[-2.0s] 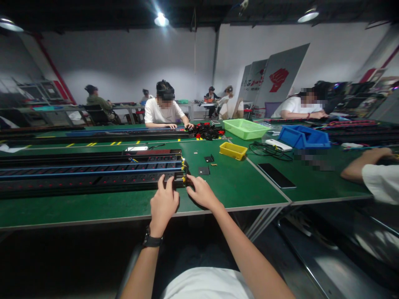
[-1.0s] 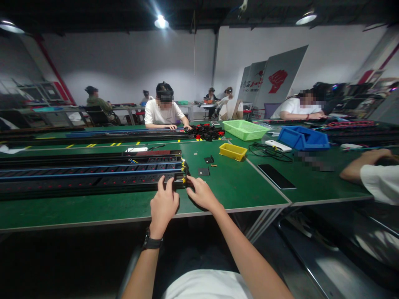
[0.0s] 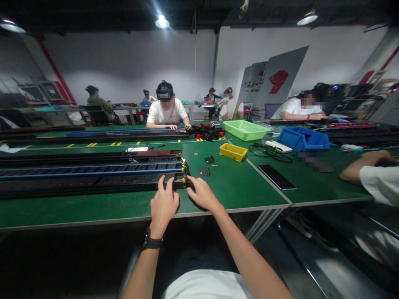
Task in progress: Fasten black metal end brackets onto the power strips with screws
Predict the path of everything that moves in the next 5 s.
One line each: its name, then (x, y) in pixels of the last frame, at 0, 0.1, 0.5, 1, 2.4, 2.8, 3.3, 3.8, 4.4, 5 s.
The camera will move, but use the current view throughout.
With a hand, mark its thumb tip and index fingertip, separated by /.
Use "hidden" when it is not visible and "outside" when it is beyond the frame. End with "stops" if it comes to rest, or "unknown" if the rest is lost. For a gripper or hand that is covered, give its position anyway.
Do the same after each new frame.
right hand: (189, 188)/(185, 176) (189, 188)/(185, 176) (189, 189)/(185, 176) (189, 189)/(185, 177) (191, 187)/(189, 172) (187, 182)/(188, 172) (186, 180)/(185, 175) (190, 181)/(184, 179) (188, 177)/(185, 181) (188, 178)/(184, 178)

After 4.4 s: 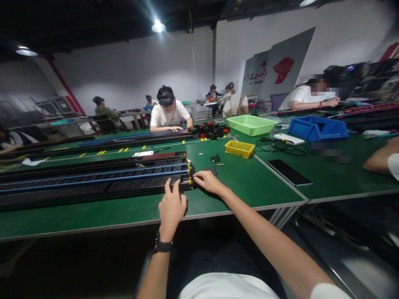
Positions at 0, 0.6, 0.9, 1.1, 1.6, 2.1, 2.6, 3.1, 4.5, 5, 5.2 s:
left hand: (180, 194)/(179, 181) (181, 194)/(179, 181) (180, 194)/(179, 181) (180, 194)/(179, 182) (197, 184)/(190, 173) (196, 180)/(194, 172) (193, 183)/(194, 173) stops

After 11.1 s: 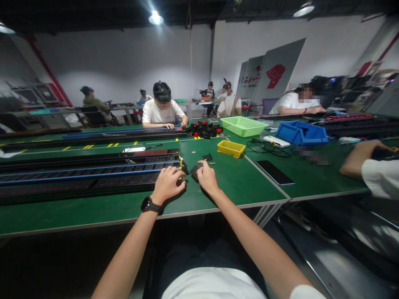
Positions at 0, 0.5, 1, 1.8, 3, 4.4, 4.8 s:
right hand: (200, 169)/(196, 163) (203, 166)/(197, 164) (199, 169)/(194, 167) stops

